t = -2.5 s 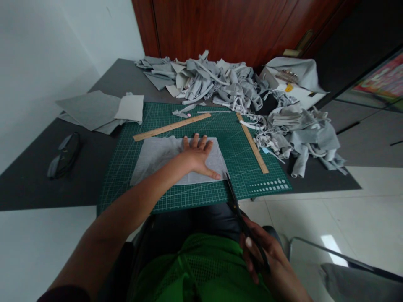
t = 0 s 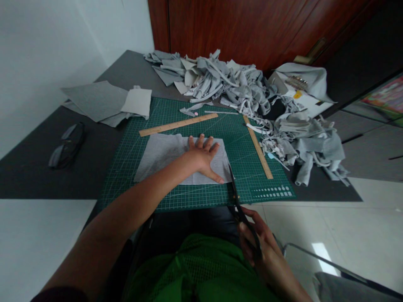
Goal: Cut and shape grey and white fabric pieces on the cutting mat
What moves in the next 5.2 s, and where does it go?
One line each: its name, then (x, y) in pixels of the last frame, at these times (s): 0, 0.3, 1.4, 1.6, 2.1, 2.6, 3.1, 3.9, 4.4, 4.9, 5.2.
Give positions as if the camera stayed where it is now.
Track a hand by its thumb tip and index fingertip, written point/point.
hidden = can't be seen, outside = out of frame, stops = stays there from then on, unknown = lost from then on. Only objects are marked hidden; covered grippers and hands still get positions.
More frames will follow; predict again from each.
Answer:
left hand: (222, 184)/(219, 145) (222, 185)/(219, 144) (222, 185)/(219, 145) (223, 185)/(218, 144) (222, 186)/(220, 146) (224, 191)/(223, 150) stops
right hand: (242, 221)/(238, 211) (241, 223)/(237, 211) (239, 227)/(238, 212) (240, 226)/(239, 212) (240, 228)/(238, 213) (250, 231)/(246, 220) (243, 219)/(240, 209) (240, 222)/(238, 211) stops

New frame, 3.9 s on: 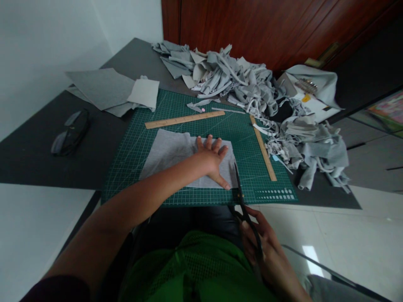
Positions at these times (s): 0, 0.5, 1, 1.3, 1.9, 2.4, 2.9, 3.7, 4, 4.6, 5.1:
black scissors: (242, 206) (242, 206) (241, 206) (241, 205) (243, 200) (240, 197) (240, 196) (240, 197) (240, 197) (243, 194) (237, 184)
left hand: (229, 191)/(229, 149) (227, 191)/(228, 148) (228, 191)/(228, 148) (228, 189)/(228, 149) (227, 173)/(233, 149) (230, 174)/(230, 143) unknown
right hand: (244, 222)/(242, 210) (243, 222)/(240, 210) (243, 221)/(241, 210) (244, 221)/(242, 210) (249, 214)/(243, 206) (244, 208)/(241, 201) (243, 208)/(241, 201) (241, 209)/(239, 200) (240, 209)/(239, 201) (251, 206)/(247, 202) (241, 194)/(240, 192)

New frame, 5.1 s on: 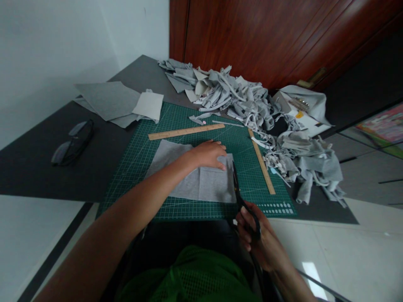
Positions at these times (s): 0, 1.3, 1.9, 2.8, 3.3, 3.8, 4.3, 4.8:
black scissors: (239, 198) (239, 198) (238, 199) (239, 190) (237, 190) (237, 189) (236, 190) (237, 186)
right hand: (242, 210)/(241, 206) (244, 209)/(241, 206) (243, 210)/(241, 206) (244, 198)/(245, 202) (239, 198)/(240, 197) (239, 199)/(239, 197) (238, 199)/(239, 196) (241, 191)/(243, 195)

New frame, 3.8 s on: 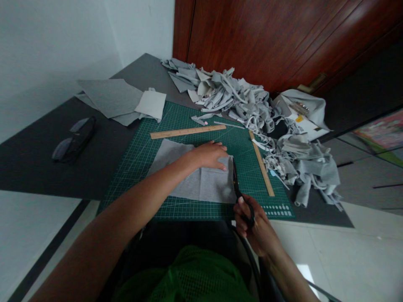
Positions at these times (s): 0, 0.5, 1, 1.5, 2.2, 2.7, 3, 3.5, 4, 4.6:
black scissors: (237, 190) (237, 191) (238, 187) (237, 184) (243, 183) (248, 213) (247, 222) (265, 216) (262, 216) (245, 217)
grey rectangular fabric piece: (193, 172) (193, 172) (193, 172) (192, 171) (193, 172) (192, 171) (195, 166) (199, 167) (213, 185) (211, 181)
thin grey fabric strip: hidden hidden hidden hidden hidden (245, 175) (245, 175) (258, 175) stops
left hand: (224, 170)/(229, 160) (224, 171)/(228, 160) (224, 171)/(228, 160) (224, 171)/(228, 160) (223, 171)/(225, 159) (224, 183)/(227, 164) (226, 178)/(232, 160) (226, 174)/(219, 157) (230, 206)/(241, 192) (216, 187)/(221, 153)
right hand: (240, 200)/(240, 198) (239, 200)/(239, 197) (242, 192)/(243, 196) (236, 190)/(239, 192) (246, 188)/(248, 193) (258, 238)/(252, 225) (257, 244)/(249, 234) (273, 232)/(268, 229) (275, 240)/(264, 227) (258, 237)/(246, 226)

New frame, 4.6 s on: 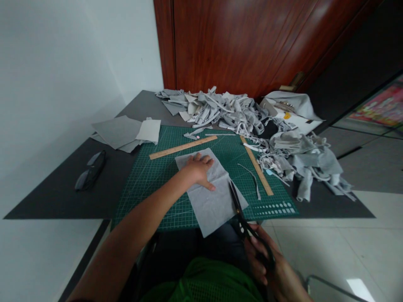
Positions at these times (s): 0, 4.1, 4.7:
black scissors: (242, 219) hidden (240, 230)
grey rectangular fabric piece: (209, 189) (201, 184) (201, 184)

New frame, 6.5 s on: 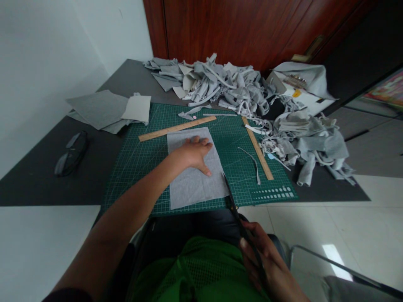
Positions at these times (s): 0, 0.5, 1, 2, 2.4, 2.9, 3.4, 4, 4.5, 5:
grey rectangular fabric piece: (197, 169) (197, 169) (197, 171) (197, 174) (197, 174) (197, 174) (197, 174) (197, 174) (197, 174) (196, 180)

